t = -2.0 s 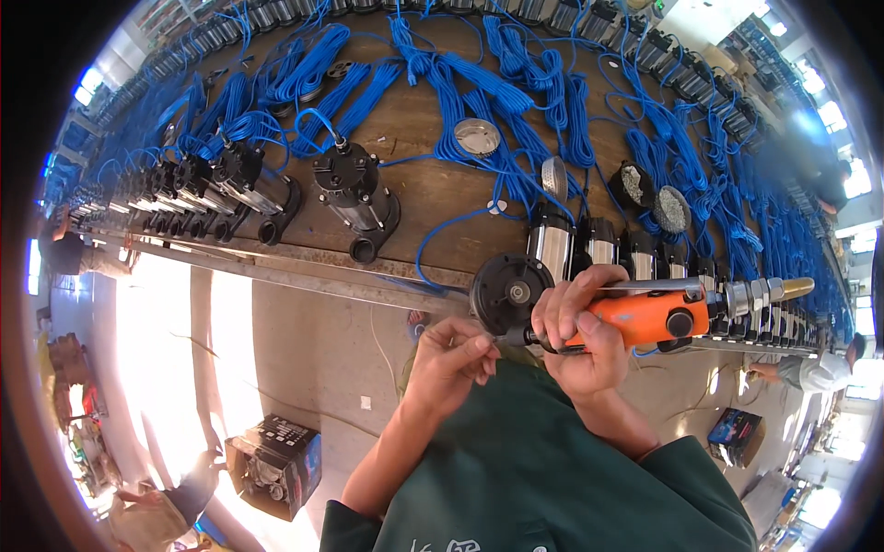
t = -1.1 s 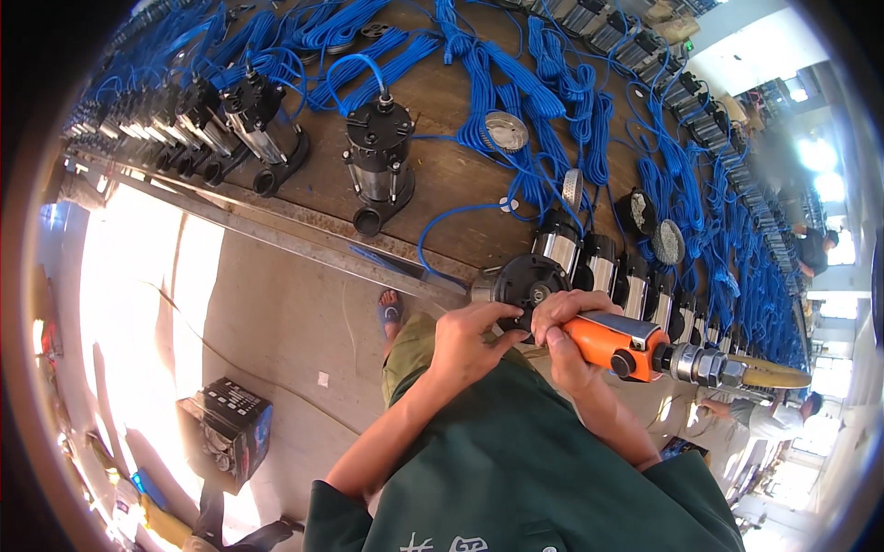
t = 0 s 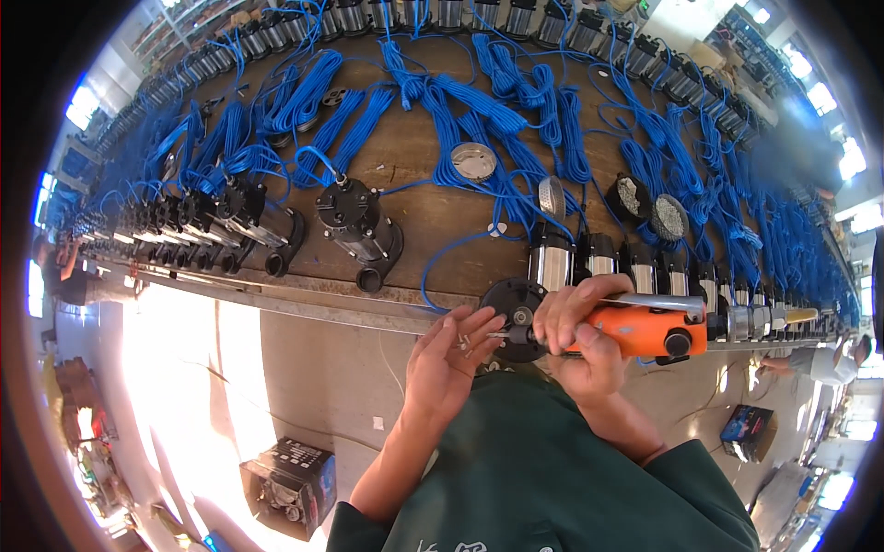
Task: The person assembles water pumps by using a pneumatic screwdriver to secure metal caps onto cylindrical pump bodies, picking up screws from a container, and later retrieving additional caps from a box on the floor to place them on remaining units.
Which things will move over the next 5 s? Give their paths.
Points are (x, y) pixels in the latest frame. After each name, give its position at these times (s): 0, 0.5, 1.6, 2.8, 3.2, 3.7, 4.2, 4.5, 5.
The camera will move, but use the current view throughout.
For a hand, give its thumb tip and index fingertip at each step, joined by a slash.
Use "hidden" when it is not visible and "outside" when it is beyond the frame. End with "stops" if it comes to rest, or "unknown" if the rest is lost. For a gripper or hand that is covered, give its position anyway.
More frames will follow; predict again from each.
orange pneumatic screwdriver: (639, 330) (636, 328) (654, 310) (592, 265) (571, 246) (571, 252) (652, 301) (662, 306) (669, 322)
handful of small screws: (464, 342) (487, 327) (496, 321) hidden hidden hidden (490, 304) (503, 302) (512, 306)
left hand: (450, 322)/(467, 311) (477, 311)/(494, 299) (494, 295)/(505, 311) (500, 285)/(520, 284) (500, 282)/(515, 283) (455, 273)/(471, 268) (478, 279)/(504, 291) (493, 281)/(517, 289) (501, 282)/(522, 285)
right hand: (582, 329)/(589, 292) (577, 324)/(583, 289) (599, 314)/(604, 279) (535, 261)/(543, 239) (514, 256)/(519, 234) (519, 260)/(524, 243) (596, 296)/(600, 254) (608, 299)/(615, 258) (612, 315)/(628, 282)

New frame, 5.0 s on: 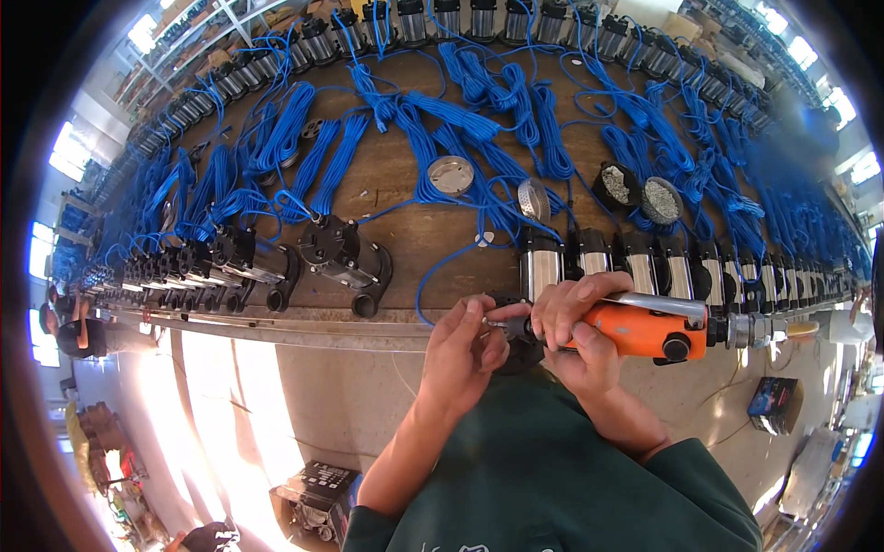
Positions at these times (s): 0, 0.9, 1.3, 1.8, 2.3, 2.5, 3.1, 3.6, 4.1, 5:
orange pneumatic screwdriver: (638, 328) (646, 354) (601, 367) (602, 368) (592, 348) (588, 345) (551, 308) (526, 312) (624, 315) (664, 330)
handful of small screws: (486, 323) hidden hidden hidden (468, 361) (469, 361) hidden hidden hidden hidden
left hand: (472, 301)/(494, 301) (516, 371)/(524, 352) (522, 371)/(513, 359) (466, 369)/(461, 355) (447, 356)/(455, 352) (453, 356)/(458, 357) (464, 321)/(473, 332) (471, 340)/(461, 315) (431, 332)/(441, 321) (540, 346)/(546, 319)
right hand: (574, 328)/(588, 291) (583, 353)/(597, 320) (542, 365)/(550, 344) (541, 367)/(544, 334) (532, 358)/(531, 314) (523, 356)/(531, 314) (491, 316)/(497, 282) (475, 322)/(474, 293) (569, 319)/(567, 273) (612, 322)/(623, 293)

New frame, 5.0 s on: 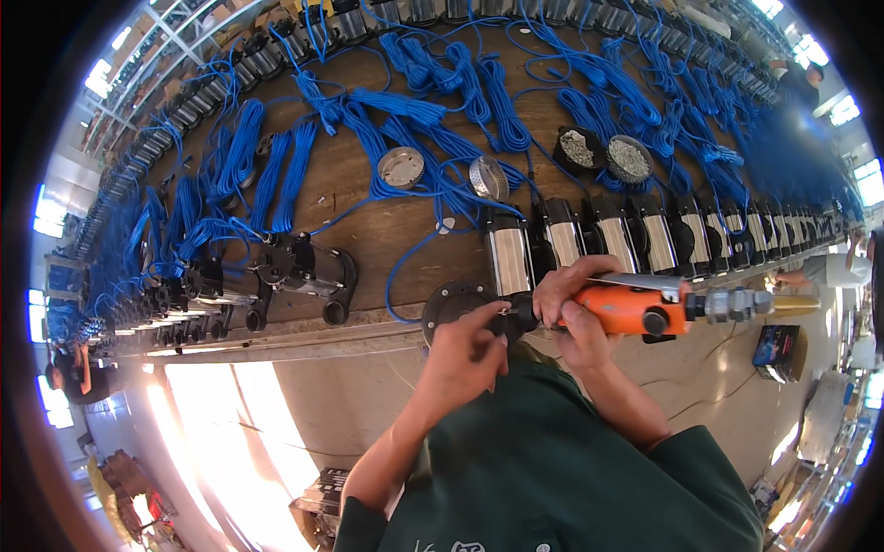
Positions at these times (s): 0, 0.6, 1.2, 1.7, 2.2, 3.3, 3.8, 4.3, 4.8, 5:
orange pneumatic screwdriver: (627, 308) (560, 308) (618, 363) (623, 319) (645, 306) (655, 343) (656, 390) (657, 395) (660, 386) (659, 386)
round shiny metal cap: (401, 167) (401, 167) (397, 165) (468, 240) (500, 315) (515, 311) (510, 307) stops
left hand: (501, 334)/(505, 305) (500, 339)/(491, 327) (414, 185)/(406, 176) (445, 251)/(434, 237) (500, 340)/(489, 273) (506, 349)/(546, 281) (597, 149)/(600, 146) (568, 143)/(570, 144) (563, 139)/(565, 137) (566, 136)/(568, 134)
right hand: (564, 306)/(574, 271) (505, 314)/(508, 288) (555, 350)/(562, 330) (578, 313)/(587, 289) (610, 304)/(613, 284) (627, 335)/(631, 321) (636, 377)/(639, 368) (640, 381)/(641, 373) (644, 374)/(644, 364) (643, 373)/(643, 364)

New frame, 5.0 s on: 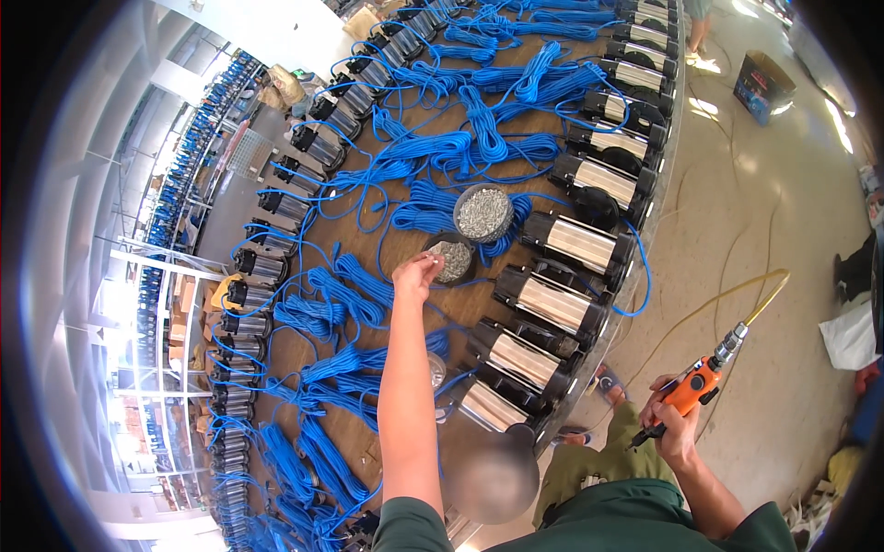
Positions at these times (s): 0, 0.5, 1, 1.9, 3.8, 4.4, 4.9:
orange pneumatic screwdriver: (689, 391) (686, 424) (565, 505) (556, 426) (543, 446) (551, 454) (547, 456)
round shiny metal cap: (490, 483) (490, 483) (490, 483) (490, 483) (485, 491) (480, 495) (472, 497)
handful of small screws: (437, 258) (440, 332) (451, 477) hidden hidden hidden hidden
left hand: (430, 259)/(430, 254) (415, 358)/(426, 360) (434, 477)/(451, 468) (503, 496)/(451, 477) (523, 501)/(459, 476) stops
right hand: (660, 405)/(659, 386) (622, 440)/(626, 386) (508, 513)/(491, 477) (516, 454)/(504, 429) (508, 470)/(493, 448) stops

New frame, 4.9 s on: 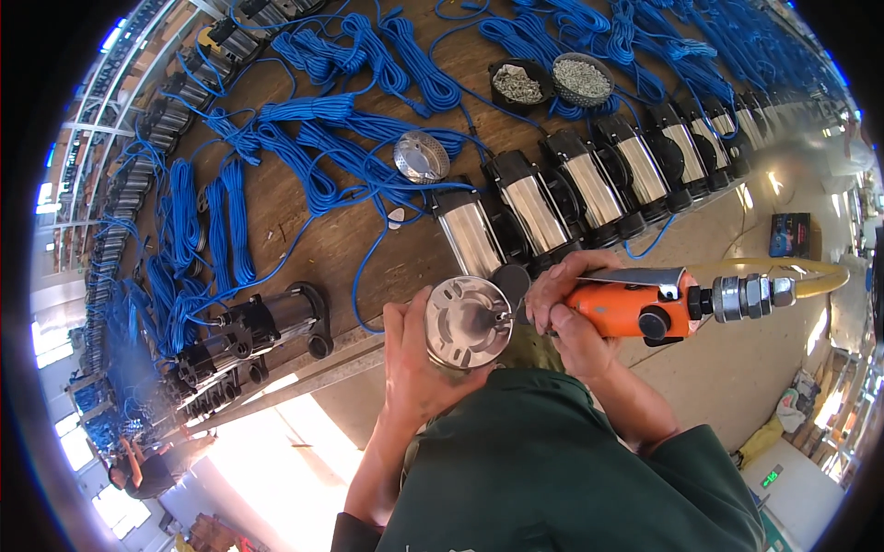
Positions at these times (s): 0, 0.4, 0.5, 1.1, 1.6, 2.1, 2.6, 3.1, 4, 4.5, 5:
orange pneumatic screwdriver: (628, 306) (631, 311) (624, 316) (623, 305) (624, 324) (614, 320) (602, 320) (644, 308) (644, 358) (670, 353) (645, 331)
handful of small screws: hidden hidden hidden hidden hidden hidden hidden hidden (436, 356) (451, 350) (450, 308)
left hand: (481, 363)/(431, 290) (479, 364)/(434, 290) (479, 366)/(435, 291) (476, 366)/(439, 284) (490, 362)/(433, 285) (484, 362)/(431, 287) (482, 363)/(433, 289) (417, 350)/(387, 315) (419, 350)/(423, 322) (429, 343)/(436, 317) (433, 299)/(448, 308)
right hand: (554, 311)/(565, 269) (558, 320)/(567, 276) (548, 326)/(548, 294) (549, 311)/(559, 267) (545, 322)/(545, 294) (540, 320)/(544, 277) (527, 319)/(531, 297) (561, 312)/(569, 260) (560, 374)/(563, 316) (587, 367)/(592, 307) (552, 332)/(566, 274)

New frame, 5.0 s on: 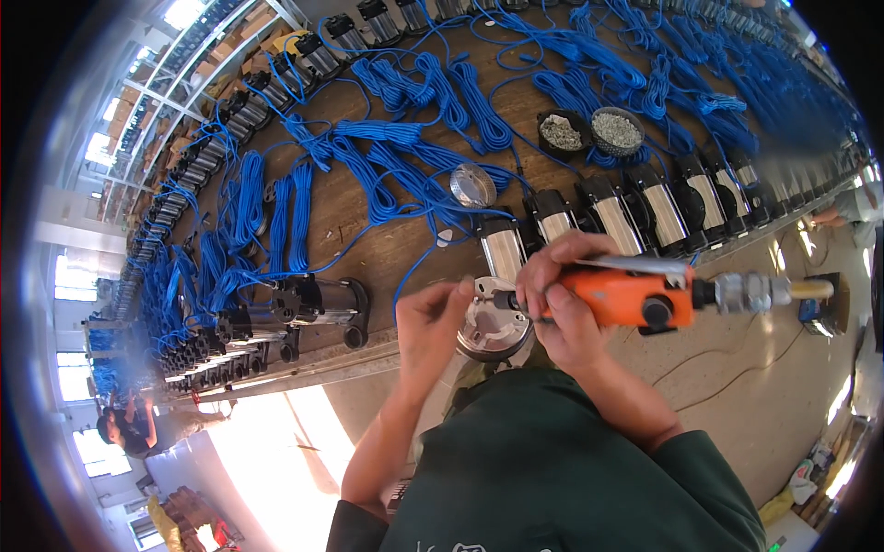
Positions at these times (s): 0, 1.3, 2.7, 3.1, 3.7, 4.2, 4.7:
orange pneumatic screwdriver: (622, 297) (546, 229) (588, 305) (555, 298) (559, 293) (550, 310) (681, 206)
left hand: (465, 285)/(476, 299) (461, 291)/(454, 277) (486, 348)/(485, 329) (491, 351)/(484, 321) (496, 351)/(489, 327) (493, 353)/(465, 299) (519, 348)/(522, 290)
right hand: (547, 291)/(559, 247) (492, 248)/(492, 225) (527, 316)/(531, 279) (496, 316)/(494, 282) (506, 306)/(502, 272) (496, 322)/(492, 282) (658, 192)/(656, 198)

